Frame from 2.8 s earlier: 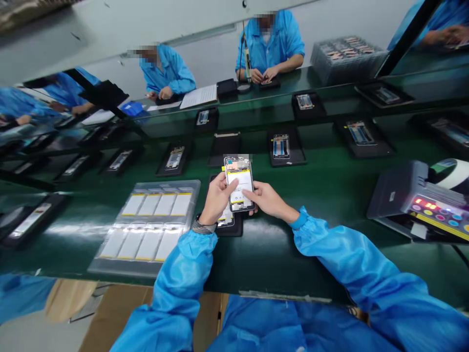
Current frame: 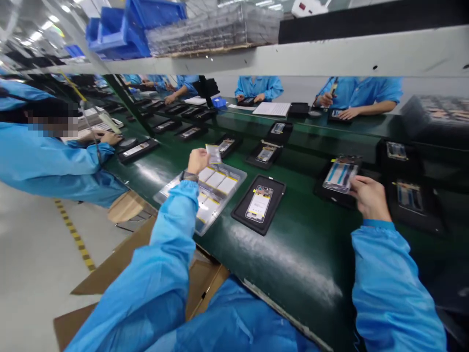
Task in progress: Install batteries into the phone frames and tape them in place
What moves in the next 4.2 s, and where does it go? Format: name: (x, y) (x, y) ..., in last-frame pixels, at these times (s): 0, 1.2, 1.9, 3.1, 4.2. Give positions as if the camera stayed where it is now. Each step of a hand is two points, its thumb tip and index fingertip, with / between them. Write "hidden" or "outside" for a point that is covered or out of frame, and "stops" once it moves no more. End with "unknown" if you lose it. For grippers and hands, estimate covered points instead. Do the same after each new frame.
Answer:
phone frame: (340, 176) (310, 206) (304, 212) (310, 218) (319, 224)
white battery with yellow edges: (213, 154) (304, 211) (297, 220) (301, 227) (307, 228)
left hand: (213, 158)/(213, 156) (299, 210)/(292, 204) (304, 208)/(300, 214) (308, 217)/(305, 221) (313, 223)/(308, 219)
right hand: (347, 182)/(351, 179) (314, 217)/(314, 218) (305, 219)/(304, 221) (311, 218)/(308, 224) (345, 240)/(343, 247)

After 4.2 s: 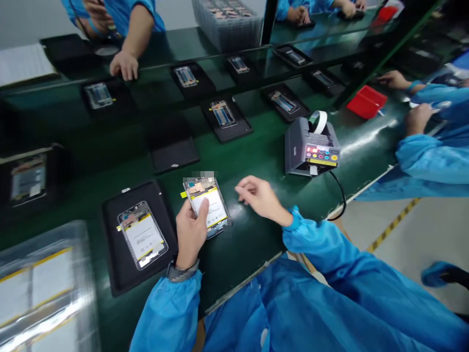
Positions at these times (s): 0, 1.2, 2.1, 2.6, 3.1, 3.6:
phone frame: (207, 203) (205, 203) (207, 202) (207, 201) (206, 201) (188, 202)
white battery with yellow edges: (209, 207) (207, 204) (208, 203) (208, 203) (208, 204) (190, 205)
small piece of white tape: (314, 170) (311, 179) (224, 214) (223, 213) hidden hidden
left hand: (208, 200)/(204, 196) (209, 203)/(205, 196) (210, 201)/(206, 195) (210, 202)/(206, 196) (208, 205)/(205, 194) (192, 204)/(190, 194)
right hand: (236, 189)/(241, 192) (309, 185)/(310, 183) (222, 213)/(228, 215) (222, 213)/(228, 215) (214, 216)/(221, 211) (199, 224)/(205, 206)

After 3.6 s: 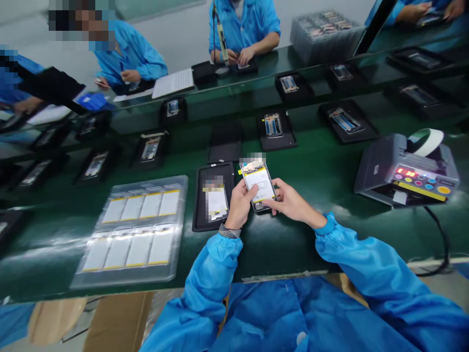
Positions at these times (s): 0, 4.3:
phone frame: (258, 183) (183, 151)
white battery with yellow edges: (259, 186) (182, 153)
clear plastic battery tray: (134, 230) (169, 340)
left hand: (262, 185)/(259, 178) (182, 332)/(169, 327)

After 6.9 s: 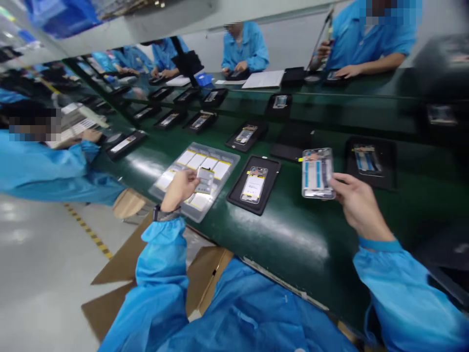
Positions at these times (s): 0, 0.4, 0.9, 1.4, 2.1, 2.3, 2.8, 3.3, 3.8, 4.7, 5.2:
phone frame: (317, 173) (306, 187) (302, 191) (302, 197) (305, 207) (305, 208) (305, 207) (304, 210) (309, 210) stops
white battery with yellow edges: (204, 181) (294, 188) (293, 198) (293, 208) (296, 218) (296, 219) (295, 219) (294, 223) (295, 219) (301, 215) (306, 215)
left hand: (205, 181)/(204, 180) (300, 185)/(294, 181) (298, 190)/(289, 183) (306, 188)/(304, 191) (312, 198)/(309, 199) (312, 199)/(308, 201) (311, 200)/(307, 203) (311, 202)/(306, 205) (319, 207)/(314, 201) (317, 212)/(315, 202) (316, 212)/(315, 202)
right hand: (326, 180)/(329, 175) (315, 194)/(315, 192) (314, 200)/(312, 196) (311, 200)/(313, 207) (315, 199)/(310, 206) (314, 199)/(312, 201) (314, 201)/(312, 204) (312, 203)/(312, 208) (329, 200)/(327, 208) outside outside

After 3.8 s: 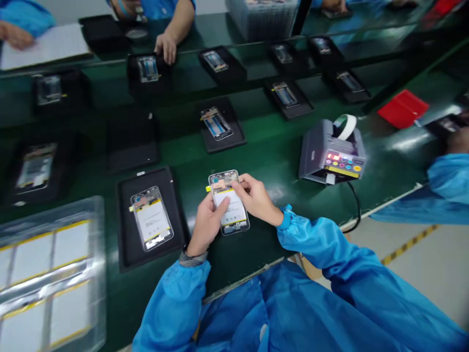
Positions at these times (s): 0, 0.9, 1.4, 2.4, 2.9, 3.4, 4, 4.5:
phone frame: (229, 201) (229, 196) (230, 197) (226, 195) (226, 195) (225, 195) (218, 194) (211, 201)
white battery with yellow edges: (230, 206) (230, 200) (230, 199) (227, 197) (227, 197) (226, 198) (219, 198) (212, 206)
small piece of white tape: (331, 178) (331, 179) (332, 181) (240, 211) (239, 212) hidden hidden hidden
left hand: (232, 197)/(228, 188) (234, 202)/(229, 188) (233, 202)/(229, 188) (230, 200)/(227, 187) (230, 200)/(226, 188) (228, 201)/(225, 187) (220, 197)/(218, 188) (205, 189)/(215, 193)
right hand: (235, 184)/(240, 189) (334, 178)/(337, 184) (335, 186)/(336, 186) (239, 209)/(245, 212) (240, 211)/(246, 211) (231, 205)/(241, 207) (222, 213)/(234, 207) (218, 214)/(233, 217)

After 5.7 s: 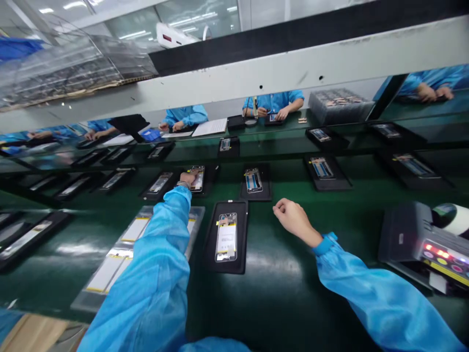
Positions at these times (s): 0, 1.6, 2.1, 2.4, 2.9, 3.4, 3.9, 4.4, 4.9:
phone frame: (254, 180) (285, 204) (284, 233) (286, 231) (283, 234) (282, 235) (284, 235) (283, 237) (279, 240)
right hand: (276, 209)/(276, 211) (294, 205)/(297, 206) (293, 235)/(293, 237) (293, 236)/(293, 238) (293, 239)/(292, 240) (293, 239)/(292, 241) (295, 240)/(293, 241) (292, 243)/(296, 246) (286, 246)/(292, 251)

